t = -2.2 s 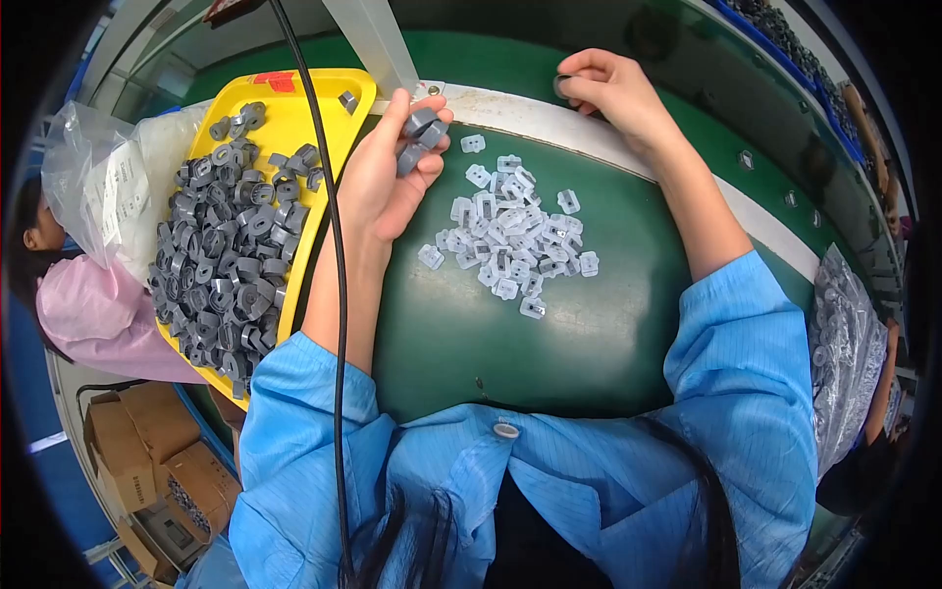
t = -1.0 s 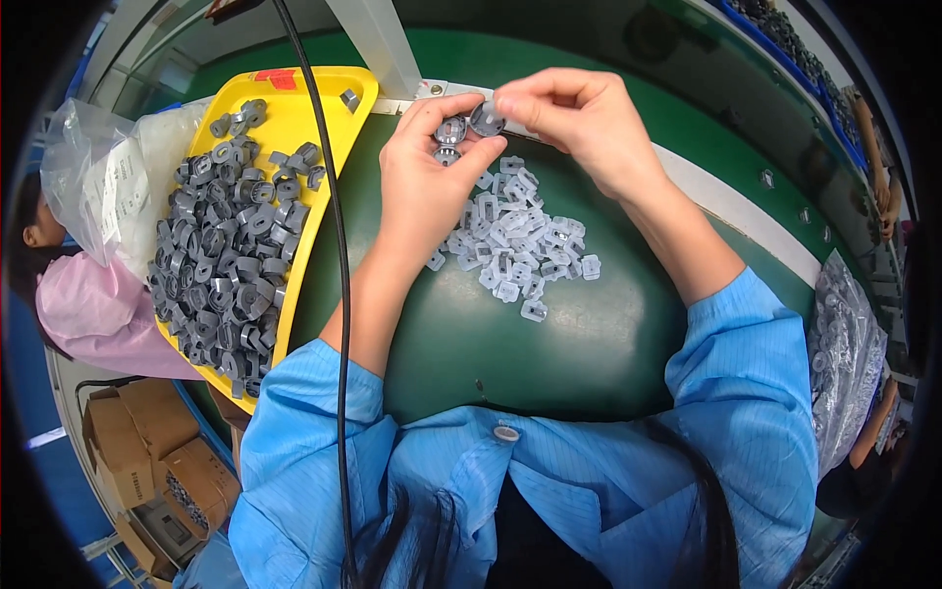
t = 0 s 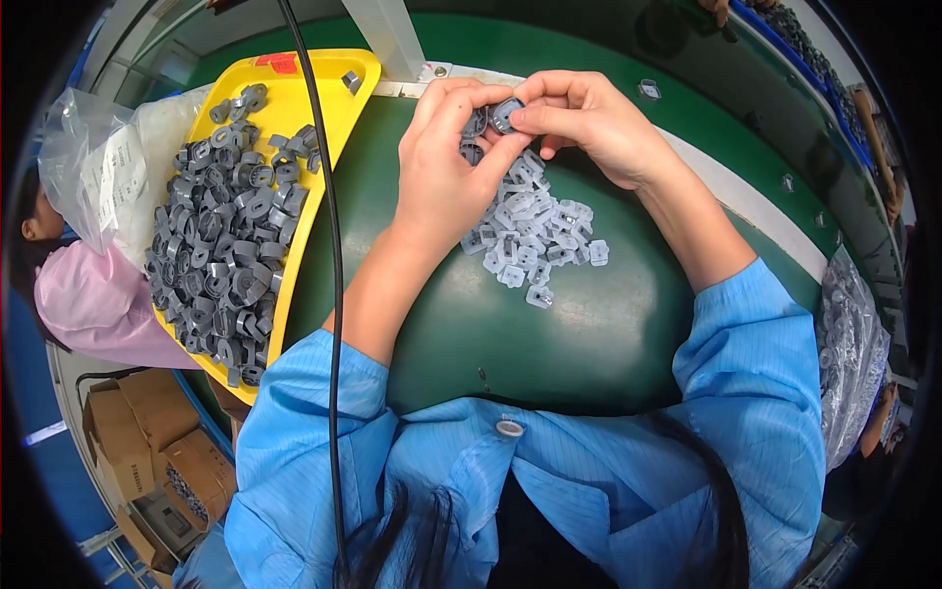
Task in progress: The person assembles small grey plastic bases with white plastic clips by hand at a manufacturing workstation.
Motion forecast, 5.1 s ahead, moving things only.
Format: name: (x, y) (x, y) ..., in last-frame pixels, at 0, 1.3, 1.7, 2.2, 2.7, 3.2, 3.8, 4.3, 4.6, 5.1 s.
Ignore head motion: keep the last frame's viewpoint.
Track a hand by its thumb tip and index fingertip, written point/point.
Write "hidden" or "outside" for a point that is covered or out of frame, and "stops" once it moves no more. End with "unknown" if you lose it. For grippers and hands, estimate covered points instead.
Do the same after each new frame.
grey plastic base: (506, 115) (587, 73) (748, 148) stops
grey plastic base: (474, 124) (400, 99) (427, 98) (481, 110) (481, 113) (480, 109) (494, 131) (494, 89) (518, 86) (660, 95)
grey plastic base: (471, 152) hidden (408, 122) (464, 135) (462, 135) (461, 135) (462, 133) (450, 104) (455, 98) (432, 97)
white plastic clip: (481, 127) (481, 127) (483, 118) (484, 108) (485, 112) (485, 109) (499, 130) hidden hidden hidden
left hand: (519, 133)/(504, 96) (439, 112)/(425, 76) (456, 111)/(425, 80) (503, 125)/(467, 93) (496, 130)/(477, 96) (499, 125)/(473, 94) (508, 153)/(506, 113) (483, 99)/(487, 77) (451, 91)/(467, 76) (459, 109)/(430, 82)
right hand: (513, 117)/(504, 114) (581, 71)/(589, 61) (483, 127)/(507, 118) (487, 107)/(500, 104) (501, 113)/(513, 105) (489, 103)/(495, 88) (507, 141)/(511, 133) (503, 95)/(495, 79) (515, 90)/(516, 68) (498, 143)/(489, 130)

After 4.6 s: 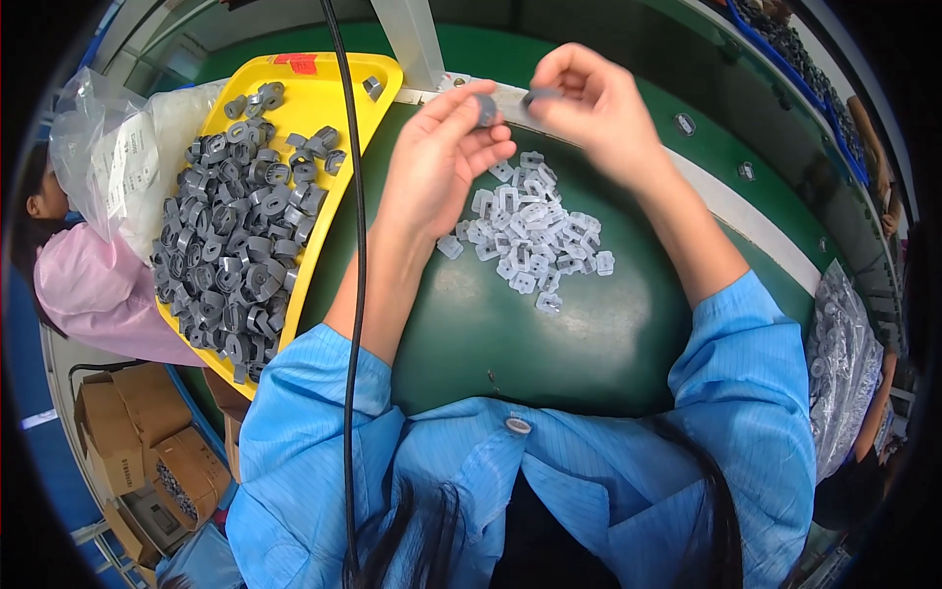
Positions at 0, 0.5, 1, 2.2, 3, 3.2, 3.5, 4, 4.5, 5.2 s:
grey plastic base: (540, 102) (668, 115) stops
grey plastic base: (483, 109) (458, 106) (495, 115) (550, 106) (617, 84) stops
grey plastic base: hidden hidden hidden hidden hidden (411, 105) (432, 103) (462, 102) (489, 102) (494, 110)
grey plastic base: hidden hidden hidden hidden (317, 120) (430, 96) (472, 139) (480, 146) stops
white plastic clip: (502, 171) (499, 170) (496, 114) (552, 105) hidden hidden hidden hidden hidden hidden
white plastic clip: hidden hidden hidden hidden hidden (505, 136) (505, 136) (498, 135) (508, 103) (495, 108)
left hand: (474, 101)/(488, 87) (478, 119)/(451, 91) (514, 132)/(499, 97) (515, 144)/(524, 80) (330, 130)/(309, 102) (431, 121)/(404, 87) (476, 159)/(461, 120) (475, 165)/(463, 130) (502, 127)/(478, 100) (511, 128)/(484, 96)
right hand: (534, 104)/(535, 82) (514, 154)/(505, 141) (501, 120)/(514, 118) (553, 95)/(545, 88) (551, 166)/(528, 147) (538, 127)/(520, 113) (537, 123)/(529, 116) (505, 137)/(505, 121) (519, 103)/(512, 92) (501, 90)/(500, 99)

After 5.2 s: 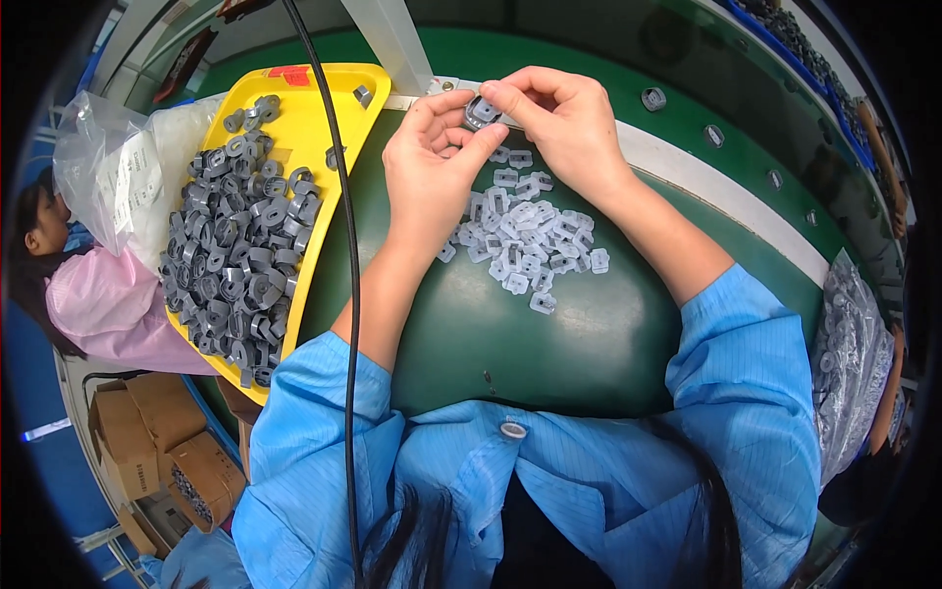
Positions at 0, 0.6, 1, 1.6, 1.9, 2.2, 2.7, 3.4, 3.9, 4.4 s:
grey plastic base: (481, 112) (490, 115) (506, 135) (502, 130) (562, 84) (588, 76) (602, 83) (632, 99) stops
grey plastic base: hidden hidden hidden (467, 150) (430, 142) (421, 119) (472, 131) (481, 147) (498, 164) (586, 82)
white plastic clip: (486, 109) (493, 114) (509, 135) (503, 129) hidden hidden hidden hidden hidden hidden
white plastic clip: hidden hidden hidden hidden (522, 159) (522, 159) (523, 126) (487, 144) (502, 161) hidden
left hand: (502, 129)/(474, 98) (510, 130)/(481, 104) (523, 158)/(510, 115) (511, 151)/(502, 108) (459, 146)/(448, 89) (463, 126)/(445, 94) (501, 147)/(475, 116) (507, 145)/(480, 122) (521, 181)/(507, 143) (342, 163)/(359, 112)
right hand: (489, 91)/(491, 100) (501, 97)/(494, 100) (515, 129)/(510, 129) (520, 105)/(499, 95) (566, 79)/(559, 72) (584, 77)/(595, 63) (524, 131)/(539, 135) (485, 137)/(494, 132) (517, 160)/(513, 153) (584, 81)/(582, 70)

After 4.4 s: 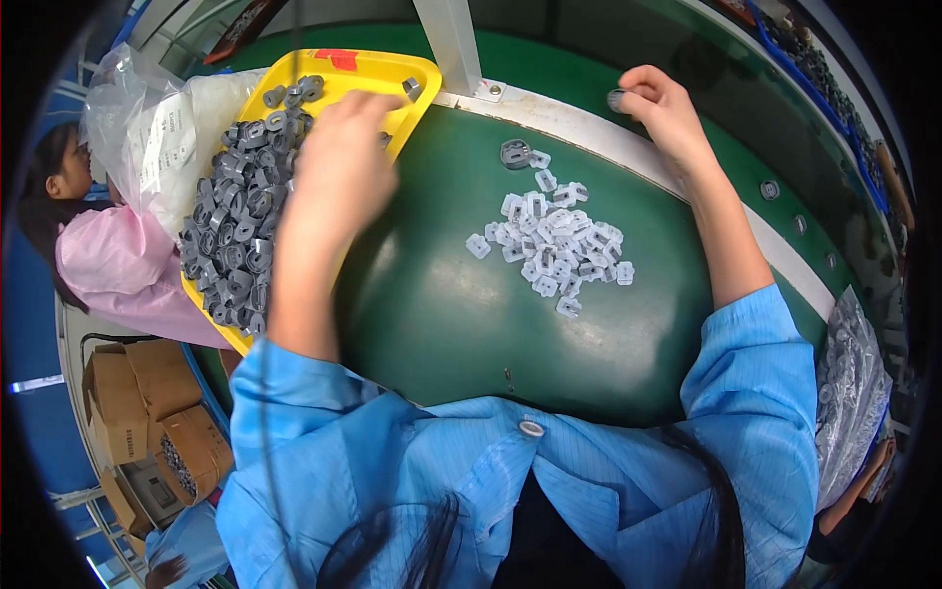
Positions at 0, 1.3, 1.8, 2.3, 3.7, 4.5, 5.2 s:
grey plastic base: (618, 100) (796, 231) stops
grey plastic base: hidden (503, 106) (522, 128) (539, 126) (579, 103) (720, 161) (720, 161)
grey plastic base: hidden (478, 128) (499, 144) (504, 139) (515, 127) (511, 140) (518, 124)
white plastic clip: (539, 159) hidden (527, 124) (525, 126) hidden hidden hidden
white plastic clip: hidden hidden hidden hidden hidden (550, 169) (521, 121)
left hand: (378, 153)/(400, 105) (516, 124)/(505, 100) (538, 144)/(525, 107) (538, 139)/(517, 112) (527, 133)/(511, 78) (516, 144)/(516, 120) (531, 147)/(513, 108)
right hand: (616, 99)/(615, 88) (564, 136)/(574, 130) (538, 124)/(538, 118) (532, 129)/(537, 124) (580, 99)/(580, 91) (565, 160)/(558, 157) (533, 121)/(534, 120)

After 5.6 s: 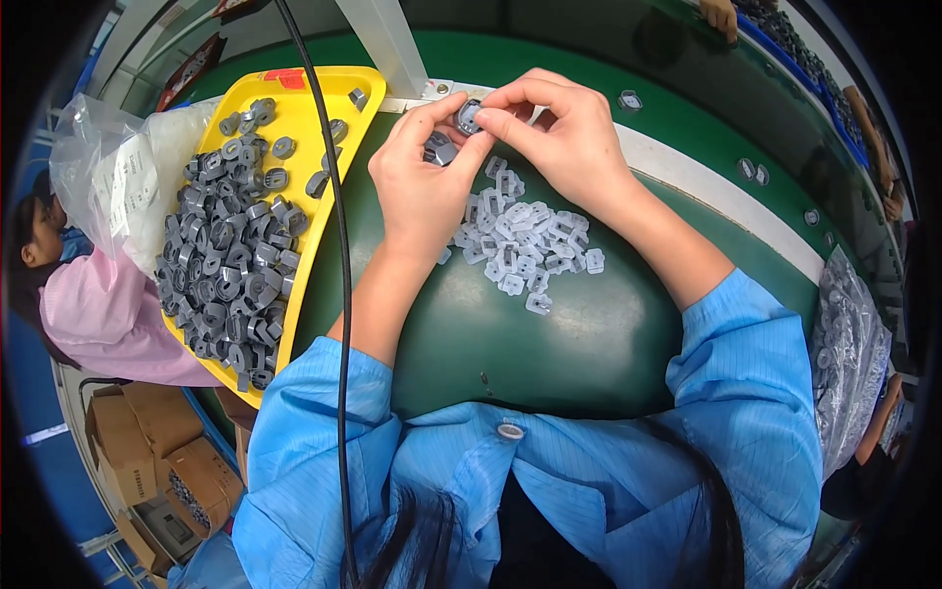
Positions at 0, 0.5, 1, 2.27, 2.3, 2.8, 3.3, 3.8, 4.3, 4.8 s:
grey plastic base: (469, 116) (466, 117) (504, 134) (495, 138) (493, 143) (576, 85) (637, 102) stops
grey plastic base: (440, 149) (446, 154) (465, 167) hidden hidden (445, 127) (456, 125) (467, 122) (476, 126) (485, 123)
white plastic clip: (469, 115) (474, 115) (503, 133) hidden hidden hidden hidden hidden hidden hidden
white plastic clip: hidden hidden hidden hidden hidden (498, 166) (496, 166) (488, 131) stops
left hand: (488, 135)/(462, 100) (490, 134)/(468, 98) (509, 147)/(496, 105) (513, 155)/(504, 114) (511, 156)/(503, 116) (449, 119)/(460, 102) (445, 105)/(451, 98) (482, 145)/(456, 116) (490, 146)/(465, 108) (501, 147)/(473, 105)
right hand: (484, 119)/(491, 108) (492, 118)/(490, 106) (500, 115)/(494, 122) (503, 134)/(495, 124) (503, 132)/(497, 123) (573, 85)/(578, 75) (513, 180)/(517, 164) (503, 134)/(503, 126) (499, 125)/(505, 120) (495, 125)/(503, 121)

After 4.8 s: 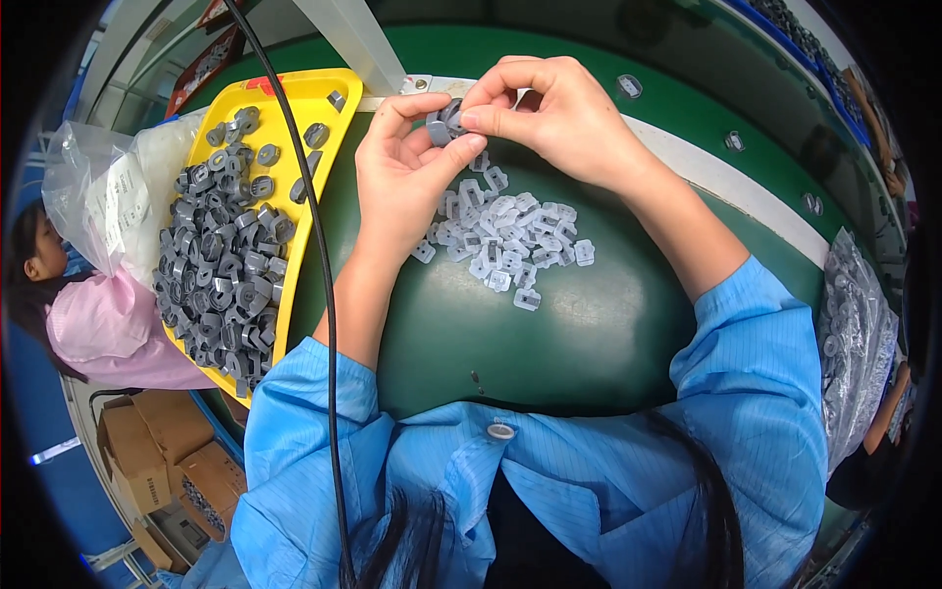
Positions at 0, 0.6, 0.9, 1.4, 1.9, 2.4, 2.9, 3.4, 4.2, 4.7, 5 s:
grey plastic base: (456, 118) (479, 142) (478, 146) (506, 134) (554, 50) (554, 50) hidden hidden hidden hidden hidden
grey plastic base: (439, 130) (456, 147) (455, 152) (467, 145) (417, 131) (442, 115) (456, 119) (470, 128) (451, 131) (490, 154) (474, 136)
white plastic clip: (459, 119) (480, 142) hidden hidden hidden hidden hidden hidden hidden hidden hidden
white plastic clip: hidden hidden hidden hidden (479, 161) (469, 139) (458, 115) (471, 126) (452, 131) (491, 153) (474, 136)
left hand: (476, 140)/(445, 100) (490, 164)/(483, 119) (486, 170)/(484, 123) (496, 157)/(496, 112) (441, 134)/(428, 110) (456, 135)/(436, 100) (473, 131)/(445, 106) (486, 139)/(461, 106) (471, 136)/(440, 111) (495, 173)/(493, 138) (482, 159)/(478, 116)
right hand: (467, 118)/(476, 113) (488, 132)/(483, 129) (487, 149)/(481, 137) (510, 124)/(499, 111) (501, 137)/(509, 122) (483, 163)/(499, 146) (463, 114)/(477, 113) (471, 116)/(468, 114) (464, 116)/(474, 107) (493, 157)/(500, 153) (491, 132)/(481, 125)

